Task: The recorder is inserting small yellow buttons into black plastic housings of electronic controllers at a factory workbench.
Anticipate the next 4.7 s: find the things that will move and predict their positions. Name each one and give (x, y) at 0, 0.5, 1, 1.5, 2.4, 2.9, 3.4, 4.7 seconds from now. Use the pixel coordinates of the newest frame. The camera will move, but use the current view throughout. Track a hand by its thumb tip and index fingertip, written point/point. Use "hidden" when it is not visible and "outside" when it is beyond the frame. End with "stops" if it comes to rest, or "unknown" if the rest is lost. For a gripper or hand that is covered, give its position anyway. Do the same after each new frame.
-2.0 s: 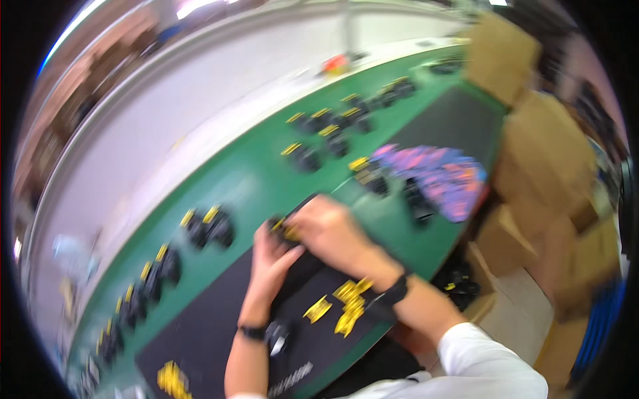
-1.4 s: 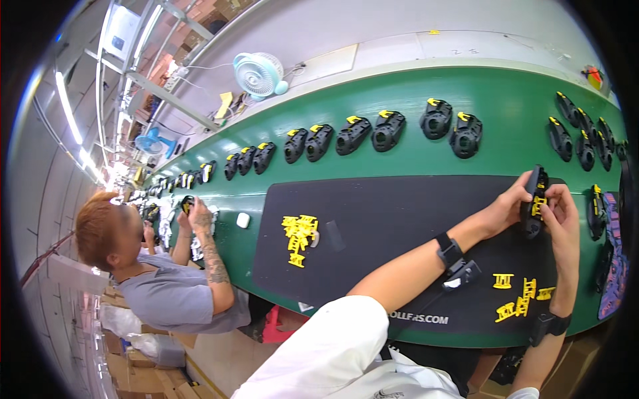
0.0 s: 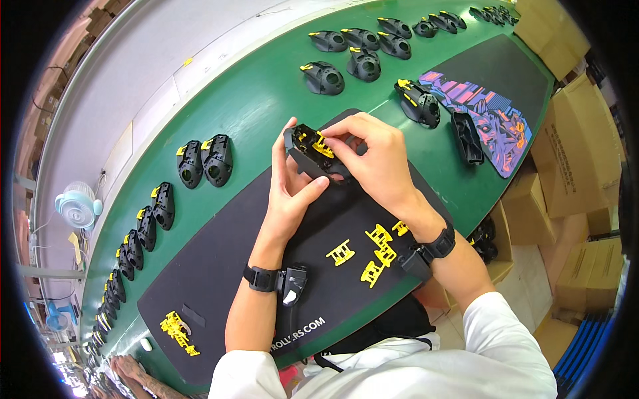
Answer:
black housing with yellow tab: (313, 155) (315, 164) (303, 170) (294, 182) (247, 137) stops
black housing with yellow tab: (323, 78) (323, 78) (323, 78) (323, 78) (301, 82) (325, 145) (325, 145) (314, 154)
small yellow button piece: (323, 147) (322, 159) (318, 163) hidden hidden hidden hidden hidden
small yellow button piece: (340, 253) (340, 253) (340, 253) (340, 253) (332, 126) (330, 139) (333, 139) (327, 149)
left hand: (328, 178)/(293, 118) (303, 169)/(304, 130) (277, 158)/(314, 142) (265, 155)/(301, 156) (314, 90)/(292, 66) (327, 157)/(296, 116) (332, 160)/(297, 118) (287, 149)/(316, 123)
right hand: (332, 141)/(331, 132) (328, 153)/(328, 144) (314, 173)/(319, 158) (313, 210)/(307, 185) (340, 131)/(335, 124) (336, 139)/(336, 131) (340, 134)/(341, 127) (322, 160)/(324, 150)

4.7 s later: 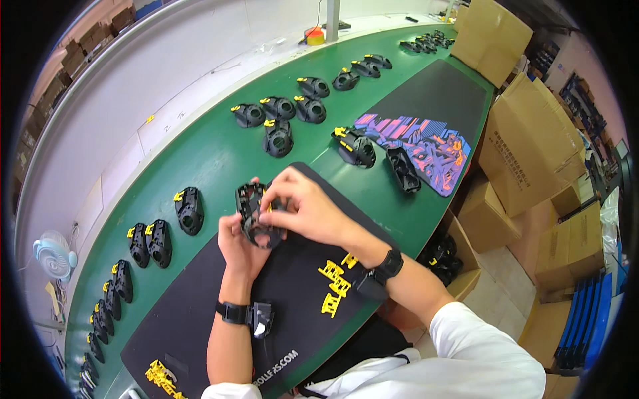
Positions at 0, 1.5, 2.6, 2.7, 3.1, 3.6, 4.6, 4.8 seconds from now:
black housing with yellow tab: (258, 213) (270, 196) (250, 215) (247, 223) (206, 182) (203, 185) (196, 196) (196, 196)
black housing with yellow tab: (248, 115) (248, 115) (248, 115) (248, 115) (248, 115) (239, 121) (262, 219) (260, 220)
small yellow button piece: (268, 208) (274, 192) hidden hidden hidden hidden hidden hidden
small yellow button piece: (330, 270) (330, 270) (330, 270) (330, 270) (330, 270) (344, 226) (268, 208) (267, 208)
left hand: (232, 211)/(257, 183) (282, 211)/(250, 170) (221, 190)/(266, 187) (218, 195)/(261, 196) (219, 174)/(189, 162) (243, 118)/(226, 111) (271, 234)/(240, 187) (276, 236)/(242, 190)
right hand: (265, 219)/(266, 209) (283, 185)/(279, 179) (273, 238)/(265, 220) (269, 245)/(261, 228) (334, 259)/(330, 241) (350, 232)/(346, 224) (275, 204)/(269, 195) (278, 203)/(273, 195)

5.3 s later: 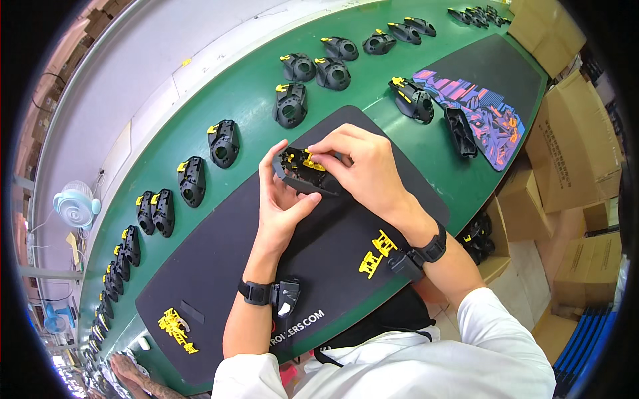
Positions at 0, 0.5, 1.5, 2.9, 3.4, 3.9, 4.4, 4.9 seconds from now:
black housing with yellow tab: (307, 172) (307, 173) (284, 193) (215, 146) stops
black housing with yellow tab: (290, 105) (290, 105) (290, 105) (270, 109) (334, 176) (333, 177) (337, 179) (336, 184)
small yellow button piece: (313, 162) (316, 165) (299, 188) hidden hidden hidden hidden hidden
small yellow button piece: (384, 242) (384, 242) (384, 242) (374, 188) (341, 163) (337, 162) (344, 167) (344, 173)
left hand: (321, 196)/(283, 138) (321, 196)/(285, 137) (249, 180)/(304, 155) (283, 117)/(257, 97) (345, 214)/(309, 114) (347, 213)/(305, 113) stops
right hand: (322, 157)/(320, 150) (325, 157)/(322, 151) (320, 220)/(311, 197) (378, 186)/(363, 176) (355, 161)/(356, 148) (354, 158)/(353, 151) (363, 161)/(361, 154) (364, 163)/(359, 154)

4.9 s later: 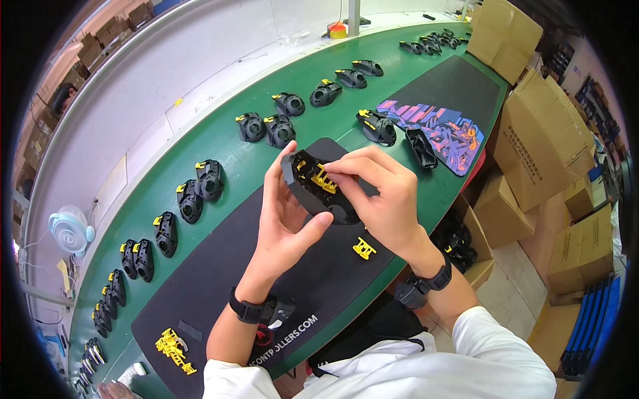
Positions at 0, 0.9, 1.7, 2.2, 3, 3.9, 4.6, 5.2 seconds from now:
black housing with yellow tab: (318, 188) (309, 198) (307, 215) (233, 176) (214, 207) stops
black housing with yellow tab: (251, 127) (251, 127) (251, 127) (251, 127) (317, 179) (322, 191) (332, 188) (341, 196)
small yellow button piece: (323, 180) (319, 200) (316, 228) hidden hidden hidden hidden hidden
small yellow button piece: (363, 248) (363, 248) (362, 247) (361, 247) (329, 160) (328, 181) (334, 178) (339, 180)
left hand: (332, 214)/(289, 140) (290, 194)/(299, 154) (285, 182)/(313, 200) (238, 154)/(216, 150) (317, 201)/(287, 122) (315, 210)/(301, 139) (329, 215)/(310, 140) (338, 224)/(303, 139)
right hand: (338, 172)/(334, 164) (326, 193)/(323, 182) (324, 246)/(320, 224) (364, 253)/(363, 240) (343, 162)/(344, 146) (351, 185)/(344, 166) (348, 180)/(350, 169) (355, 181)/(350, 165)

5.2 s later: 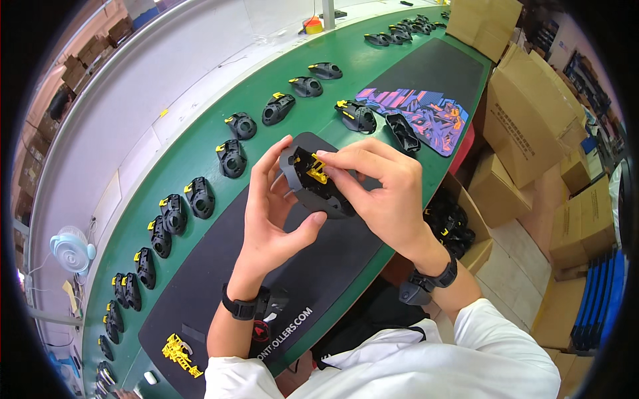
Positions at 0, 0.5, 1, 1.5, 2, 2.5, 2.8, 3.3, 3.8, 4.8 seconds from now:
black housing with yellow tab: (318, 183) (315, 185) (307, 192) (304, 197) (303, 205) (209, 196) (189, 187) (186, 193) (182, 202) (182, 202)
black housing with yellow tab: (232, 158) (232, 158) (232, 158) (232, 158) (232, 158) (232, 158) (232, 158) (218, 156) (309, 221) (300, 240)
small yellow button piece: (318, 169) (319, 173) (319, 192) (313, 197) (314, 215) hidden hidden hidden hidden hidden
small yellow button piece: (366, 216) (366, 216) (366, 216) (366, 216) (366, 216) (366, 216) (367, 216) (370, 192) (309, 210) (303, 232)
left hand: (322, 211)/(278, 133) (319, 211)/(278, 134) (269, 179)/(293, 139) (266, 177)/(298, 147) (277, 178)/(322, 178) (214, 184)/(186, 171) (203, 186)/(177, 179) (219, 170)/(197, 161) (310, 253)/(281, 198) (323, 265)/(277, 213)
right hand: (335, 168)/(326, 152) (338, 174)/(327, 156) (326, 192)/(318, 179) (316, 208)/(317, 190) (329, 239)/(324, 215) (369, 212)/(368, 186) (371, 216)/(373, 206) (367, 194)/(363, 186) (324, 220)/(317, 210) (317, 229)/(312, 222)

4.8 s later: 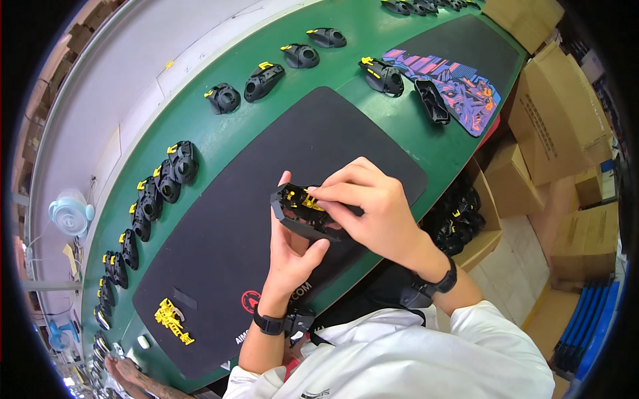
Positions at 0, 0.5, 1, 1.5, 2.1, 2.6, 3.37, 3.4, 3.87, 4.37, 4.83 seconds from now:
black housing with yellow tab: (308, 213) (303, 217) (288, 223) (199, 128) (195, 137) hidden hidden hidden hidden hidden hidden
black housing with yellow tab: (223, 98) (223, 98) (223, 98) (223, 98) (224, 62) (243, 71) hidden hidden hidden hidden hidden
black housing with yellow tab: (264, 82) (264, 82) (264, 82) (264, 82) (260, 53) (270, 57) hidden hidden hidden hidden hidden
black housing with yellow tab: (301, 56) (301, 56) (301, 56) (301, 56) (289, 54) (320, 32) (449, 224) (448, 229) hidden hidden hidden
black housing with yellow tab: (326, 38) (326, 38) (326, 38) (318, 42) (317, 37) (321, 25) hidden hidden hidden hidden hidden
small yellow button piece: (313, 202) (315, 211) (303, 238) hidden hidden hidden hidden hidden hidden hidden hidden
left hand: (332, 239)/(285, 174) (276, 230)/(300, 182) (258, 204)/(301, 198) (213, 123)/(186, 115) (240, 103)/(223, 100) (213, 106)/(208, 101) (437, 223)/(436, 217) (436, 224)/(434, 219) (424, 251)/(426, 239) (335, 366)/(331, 356) (374, 363)/(377, 357)
right hand: (328, 197)/(324, 189) (320, 229)/(323, 210) (315, 255)/(307, 234) (320, 56)/(330, 44) (296, 67)/(308, 58) (310, 57)/(313, 53) (449, 243)/(451, 242) (449, 243)/(450, 242) (445, 241)/(441, 242) (334, 269)/(325, 266) (335, 316)/(332, 312)

